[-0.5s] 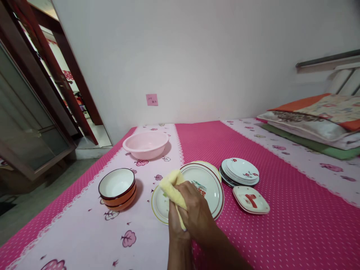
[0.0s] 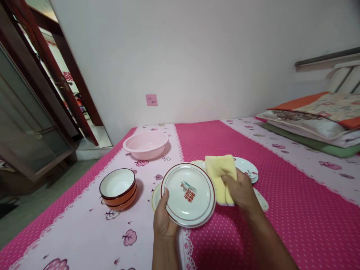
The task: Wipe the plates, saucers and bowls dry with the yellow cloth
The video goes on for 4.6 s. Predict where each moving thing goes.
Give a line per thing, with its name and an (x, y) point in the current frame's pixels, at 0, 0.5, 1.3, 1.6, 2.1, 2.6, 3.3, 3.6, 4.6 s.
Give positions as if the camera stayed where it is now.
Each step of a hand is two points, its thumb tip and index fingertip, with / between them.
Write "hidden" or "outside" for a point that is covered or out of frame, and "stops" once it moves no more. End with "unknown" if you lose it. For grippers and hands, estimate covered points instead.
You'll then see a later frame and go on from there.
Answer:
yellow cloth with purple trim: (221, 177) (209, 174) (222, 202) (215, 203) (214, 216) (236, 186) (279, 171) (279, 170) (269, 166)
red-rimmed white plate: (188, 195) (186, 192) (189, 202) (182, 194) (182, 184) (206, 183) (208, 182) (205, 176) (201, 170)
left hand: (170, 189)/(174, 182) (169, 188)/(170, 182) (174, 188)/(172, 184) (163, 188)/(161, 182) (159, 186)/(161, 189) (196, 189)/(190, 194) (201, 190)/(203, 195) (202, 185)/(202, 190) (208, 192)/(201, 196)
right hand: (221, 175)/(216, 170) (204, 176)/(203, 174) (209, 187)/(201, 180) (201, 185)/(195, 180) (202, 192)/(196, 185) (233, 170)/(232, 172) (299, 161)/(286, 160) (302, 161)/(285, 160) (283, 157)/(270, 156)

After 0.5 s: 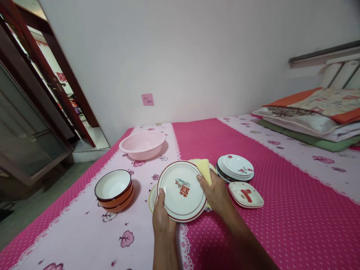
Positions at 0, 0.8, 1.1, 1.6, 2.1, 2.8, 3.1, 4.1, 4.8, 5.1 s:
yellow cloth with purple trim: (205, 173) (217, 200) (210, 202) (209, 214) (232, 184) (272, 168) (273, 167) (262, 163) (244, 166) (243, 167)
red-rimmed white plate: (182, 191) (186, 201) (179, 194) (179, 184) (205, 182) (212, 180) (209, 174) (204, 170) stops
yellow-rimmed floral plate: (153, 198) (153, 198) (153, 198) (153, 198) (153, 198) (153, 198) (153, 198) (153, 198) (166, 199) (169, 200)
left hand: (165, 188)/(167, 182) (170, 188)/(169, 184) (159, 188)/(157, 183) (155, 187)/(157, 189) (191, 189)/(187, 194) (198, 189)/(199, 194) (199, 184)/(199, 189) (204, 190)/(198, 195) unknown
right hand: (199, 175)/(198, 173) (204, 185)/(197, 179) (196, 185)/(190, 179) (197, 191)/(192, 184) (228, 168)/(228, 170) (291, 157)/(279, 157) (294, 157)/(278, 157) (275, 154)/(264, 153) (246, 157)/(243, 154) (244, 158)/(242, 155)

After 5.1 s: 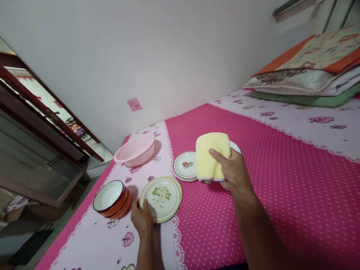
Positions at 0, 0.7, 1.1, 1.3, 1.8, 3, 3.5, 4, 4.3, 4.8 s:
yellow cloth with purple trim: (212, 157) (189, 165) (166, 176) (168, 181) (162, 202) (152, 189) (169, 187) (180, 180) (187, 177) (171, 198)
yellow-rimmed floral plate: (159, 200) (167, 192) (173, 193) (171, 193) (176, 190) (180, 190) (163, 191) (187, 207) (178, 200) (151, 189)
left hand: (145, 198)/(142, 199) (149, 195)/(152, 187) (151, 192)/(159, 181) (148, 193)/(158, 182) (152, 193)/(163, 183) (157, 195)/(159, 186) (139, 199)/(149, 187) (169, 196)/(174, 188) (158, 192)/(163, 187) (134, 201)/(137, 194)
right hand: (209, 148)/(213, 144) (190, 159)/(192, 155) (172, 185)/(169, 174) (174, 192)/(172, 180) (174, 210)/(168, 211) (159, 209)/(147, 195) (179, 198)/(170, 196) (183, 186)/(177, 176) (182, 179)/(181, 173) (162, 188)/(163, 186)

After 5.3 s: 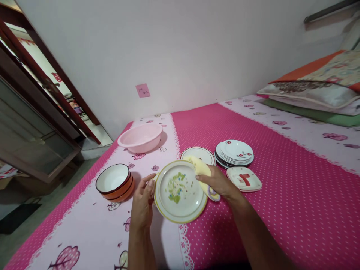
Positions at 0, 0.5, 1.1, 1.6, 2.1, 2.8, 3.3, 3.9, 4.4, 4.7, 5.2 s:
yellow cloth with purple trim: (204, 175) (195, 173) (185, 187) (208, 167) (253, 145) (260, 144) (257, 143) (248, 145) (237, 145) (228, 146) (208, 150)
yellow-rimmed floral plate: (181, 191) (174, 195) (161, 174) (179, 172) (172, 166) (197, 160) stops
yellow-rimmed floral plate: (176, 195) (176, 195) (176, 195) (176, 195) (176, 195) (176, 195) (176, 195) (176, 195) (171, 187) (172, 185) (173, 180)
left hand: (155, 180)/(155, 176) (153, 180)/(157, 181) (147, 181)/(147, 184) (167, 181)/(167, 182) (166, 178)/(165, 175) (192, 167)/(191, 168) (200, 170)/(203, 171) (203, 169)/(199, 178) (156, 187)/(151, 190) unknown
right hand: (195, 177)/(193, 170) (188, 177)/(186, 171) (176, 181)/(174, 176) (202, 163)/(201, 159) (283, 143)/(262, 134) (295, 141)/(271, 132) (289, 141)/(268, 133) (273, 140)/(257, 134) (253, 138)/(243, 135) (240, 138)/(234, 135) (211, 148)/(208, 142)

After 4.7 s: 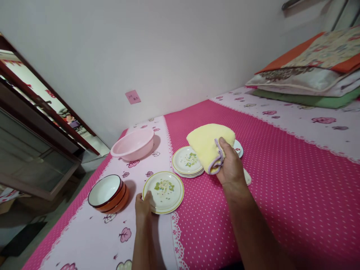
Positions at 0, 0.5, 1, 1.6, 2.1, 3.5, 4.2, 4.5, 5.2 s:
yellow cloth with purple trim: (210, 146) (190, 153) (165, 170) (166, 194) (162, 174) (168, 180) (166, 186) (169, 183) (177, 174)
yellow-rimmed floral plate: (162, 191) (160, 187) (163, 195) (155, 193) (168, 201) (163, 212) (127, 190) (127, 184) (143, 201)
right hand: (219, 137)/(216, 135) (191, 151)/(190, 145) (167, 181)/(160, 172) (175, 204)/(166, 208) (166, 186)/(158, 179) (169, 189)/(166, 177) (159, 174)/(162, 172) unknown

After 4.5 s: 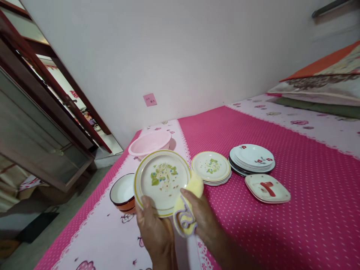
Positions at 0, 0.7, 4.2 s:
yellow cloth with purple trim: (199, 187) (210, 179) (184, 191)
yellow-rimmed floral plate: (163, 182) (183, 204) hidden
left hand: (145, 193)/(138, 185) (166, 189)/(162, 184) unknown

